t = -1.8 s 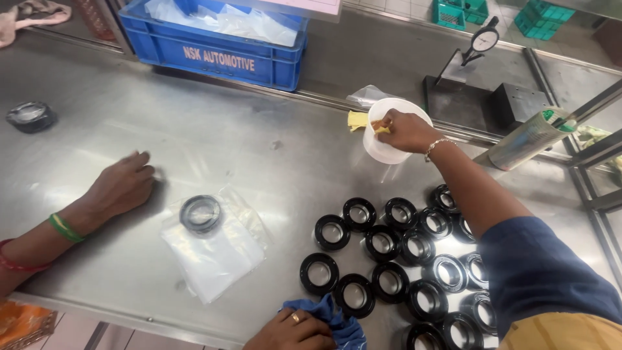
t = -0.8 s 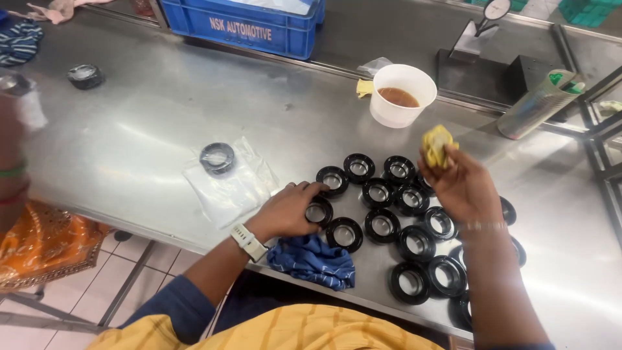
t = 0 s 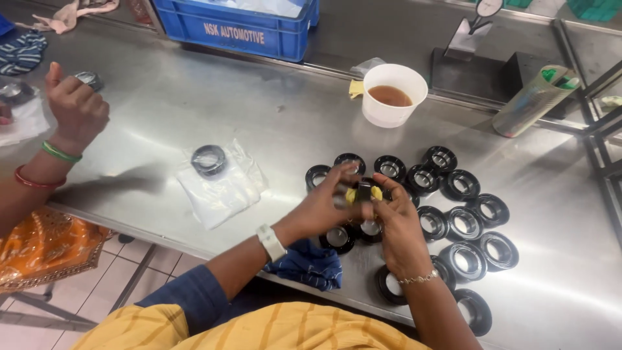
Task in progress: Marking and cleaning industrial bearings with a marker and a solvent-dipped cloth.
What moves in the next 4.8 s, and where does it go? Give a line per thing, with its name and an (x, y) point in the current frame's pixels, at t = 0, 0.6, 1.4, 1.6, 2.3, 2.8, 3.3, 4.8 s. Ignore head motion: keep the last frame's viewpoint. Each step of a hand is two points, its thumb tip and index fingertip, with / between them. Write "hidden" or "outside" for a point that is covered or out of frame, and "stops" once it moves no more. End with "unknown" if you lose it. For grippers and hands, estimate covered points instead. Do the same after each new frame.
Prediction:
yellow cloth swab on a marker: (373, 194) (376, 188) (400, 195) (387, 196) (368, 188) (368, 177) (398, 169) (367, 171)
black bearing ring: (363, 192) (363, 186) (207, 100) stops
black bearing ring: (319, 178) (319, 178) (319, 178) (320, 171) (350, 193) (292, 136) (143, 114) (143, 114)
left hand: (368, 216)/(366, 176) (372, 200)/(367, 181) (298, 162)/(300, 123) (323, 194)/(327, 160) (361, 225)/(365, 172) (308, 152)/(298, 124) (355, 192)/(358, 153) (357, 174)/(355, 146)
right hand: (373, 196)/(374, 176) (373, 193)/(376, 171) (409, 195)/(414, 174) (397, 194)/(399, 175) (370, 195)/(377, 169) (373, 180)/(382, 160) (410, 171)/(416, 154) (369, 175)/(381, 149)

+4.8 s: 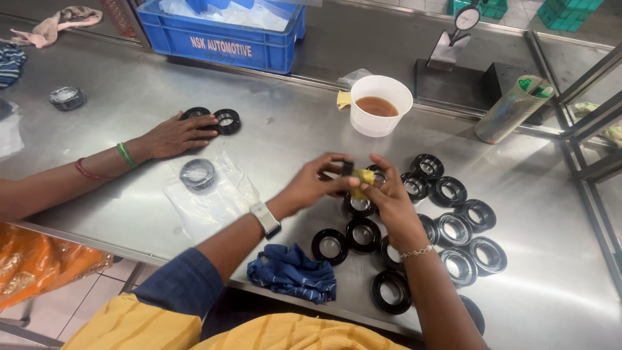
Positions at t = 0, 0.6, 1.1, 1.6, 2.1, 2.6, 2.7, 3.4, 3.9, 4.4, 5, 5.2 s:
yellow cloth swab on a marker: (363, 180) (434, 196) (406, 201) (381, 192) (394, 199) (427, 208) (421, 209) (381, 189) (367, 189) (425, 201) (399, 206) (393, 202)
black bearing ring: (345, 171) (197, 93) stops
black bearing ring: (359, 203) (362, 197) (361, 182) (376, 193) (307, 152) (246, 119) stops
black bearing ring: (375, 175) (375, 175) (375, 175) (375, 175) (375, 175) (379, 179) (363, 174) (367, 191) (337, 178) (268, 119) stops
black bearing ring: (363, 234) (363, 234) (363, 234) (363, 234) (363, 234) (363, 234) (363, 234) (363, 234) (363, 234) (363, 234) (375, 195) (375, 201)
left hand: (353, 183)/(349, 155) (362, 202)/(351, 166) (365, 192)/(365, 170) (378, 222)/(376, 180) (314, 165)/(300, 139) (369, 203)/(366, 181) (361, 196)/(352, 178) (369, 224)/(370, 165) (353, 185)/(348, 166) (336, 201)/(332, 171) (375, 219)/(380, 181) (384, 201)/(376, 188)
right hand: (365, 183)/(375, 158) (445, 201)/(450, 182) (415, 202)/(423, 184) (384, 196)/(390, 173) (401, 199)/(410, 176) (437, 210)/(444, 189) (432, 213)/(438, 192) (379, 193)/(387, 172) (370, 193)/(381, 166) (431, 196)/(425, 186) (402, 204)/(412, 185) (394, 197)/(400, 176)

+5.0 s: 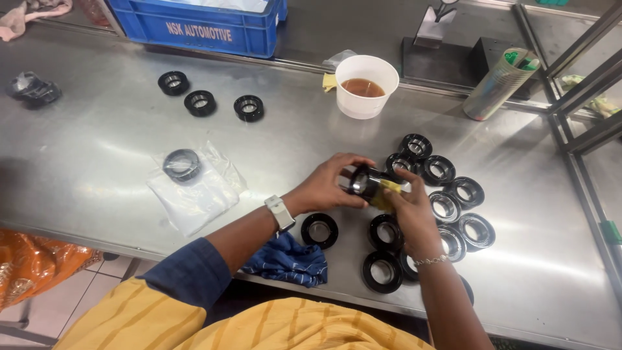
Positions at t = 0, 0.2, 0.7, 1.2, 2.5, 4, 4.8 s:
yellow cloth swab on a marker: (388, 192) (382, 188) (378, 186) (364, 181) (366, 189) (431, 193) (460, 206)
blue striped cloth: (288, 262) (288, 262) (288, 262) (288, 262) (288, 262) (288, 262) (285, 205)
black bearing ring: (363, 182) (363, 188) (360, 187) (348, 179) (218, 99) stops
black bearing ring: (319, 230) (319, 230) (319, 230) (319, 230) (344, 186) (248, 99) (248, 99)
left hand: (364, 206)/(368, 168) (372, 188)/(365, 175) (368, 206)/(363, 162) (361, 177)/(354, 160) (349, 201)/(340, 171) (301, 184)/(304, 149) (313, 211)/(296, 196)
right hand: (390, 189)/(400, 170) (382, 183)/(388, 162) (378, 183)/(380, 161) (367, 178)/(372, 154) (368, 192)/(374, 168) (441, 195)/(450, 167) (469, 208)/(472, 183)

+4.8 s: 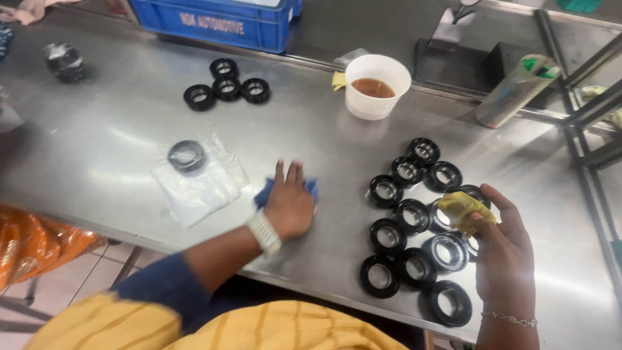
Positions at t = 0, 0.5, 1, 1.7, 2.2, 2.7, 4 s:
yellow cloth swab on a marker: (465, 210) (437, 222) (388, 200) (382, 204) (379, 182) (388, 192) (395, 169)
blue striped cloth: (286, 194) (281, 228) stops
black bearing ring: (385, 191) (379, 196) (382, 198) (363, 198) (286, 134) (250, 108) (250, 108)
black bearing ring: (407, 170) (407, 170) (407, 170) (407, 170) (409, 170) (344, 169) (294, 138)
left hand: (316, 204)/(300, 188) (377, 217)/(369, 196) (373, 212)/(371, 174) (376, 204)/(369, 189) (303, 156)/(289, 128) (350, 194)/(358, 163) (307, 158)/(295, 129)
right hand: (473, 213)/(480, 187) (450, 223)/(453, 200) (387, 201)/(399, 177) (381, 195)/(388, 174) (390, 180)/(401, 169) (396, 191)/(406, 171) (410, 161)/(419, 154)

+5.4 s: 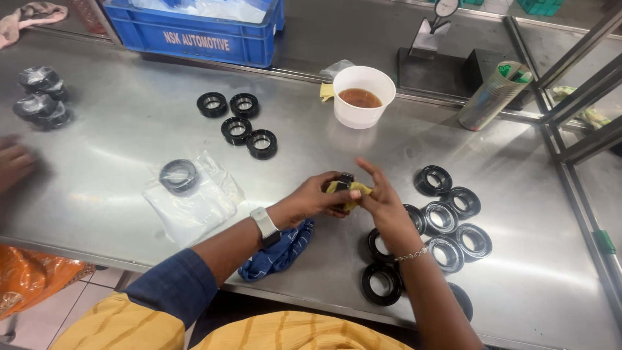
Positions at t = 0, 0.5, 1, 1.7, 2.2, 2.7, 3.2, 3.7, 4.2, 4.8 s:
yellow cloth swab on a marker: (357, 192) (383, 187) (369, 195) (364, 194) (419, 193) (366, 213) (370, 196) (376, 198) (369, 204) (371, 221)
black bearing ring: (343, 192) (276, 153) (212, 147) stops
black bearing ring: (432, 180) (408, 176) (320, 184) (349, 191) (276, 153) (235, 129) stops
black bearing ring: (461, 202) (461, 202) (461, 202) (461, 202) (459, 198) (356, 186) (362, 196) (363, 197) (341, 186) (259, 145)
black bearing ring: (439, 218) (439, 218) (439, 218) (439, 218) (439, 218) (439, 218) (439, 218) (439, 218) (439, 218) (375, 185)
left hand: (353, 191)/(351, 179) (288, 165)/(279, 146) (330, 206)/(329, 172) (352, 188)/(349, 174) (290, 167)/(284, 139) (339, 206)/(348, 157) (358, 215)/(366, 183) (364, 203)/(353, 178) (354, 191)/(345, 181) (347, 215)/(352, 161)
right hand: (353, 193)/(360, 162) (399, 181)/(402, 176) (375, 191)/(385, 173) (366, 190)/(373, 172) (430, 192)/(449, 185) (379, 205)/(376, 188) (369, 199)/(383, 177) (375, 194)/(381, 172) (373, 206)/(387, 179) (385, 213)/(376, 196)

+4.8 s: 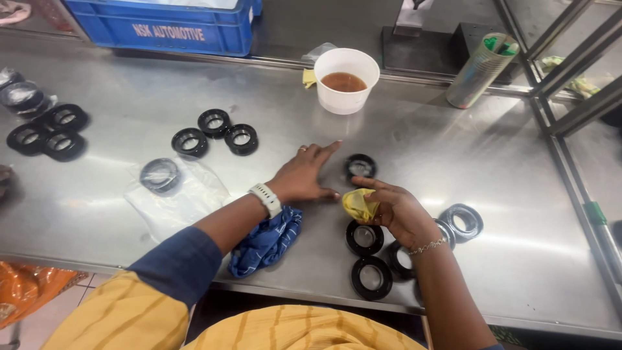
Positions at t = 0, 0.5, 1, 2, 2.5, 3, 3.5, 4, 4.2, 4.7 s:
yellow cloth swab on a marker: (360, 204) (385, 178) (372, 174) (348, 188) (332, 192) (395, 181) (372, 185) (363, 182) (354, 181) (341, 230)
black bearing ring: (361, 167) (337, 156) (361, 172) (293, 148) (275, 139) (268, 136) stops
black bearing ring: (397, 201) (397, 201) (397, 201) (397, 201) (356, 184) (341, 159) (356, 185) (346, 180) (329, 167) (269, 127)
black bearing ring: (364, 236) (364, 236) (364, 236) (364, 236) (364, 236) (364, 236) (364, 236) (364, 236) (364, 236) (353, 211)
left hand: (335, 200)/(338, 144) (346, 173)/(328, 157) (364, 189)/(355, 147) (308, 152)/(301, 142) (294, 174)/(296, 117) (350, 180)/(341, 149) (362, 210)/(362, 167) (355, 171)/(356, 174) (349, 161)/(347, 162) (307, 165)/(316, 129)
right hand: (373, 195)/(364, 178) (389, 175)/(405, 161) (374, 168)/(388, 148) (358, 184)/(367, 166) (346, 189)/(351, 184) (397, 184)/(411, 171) (372, 180)/(382, 160) (361, 177)/(365, 156) (360, 182)/(368, 152) (353, 221)/(345, 208)

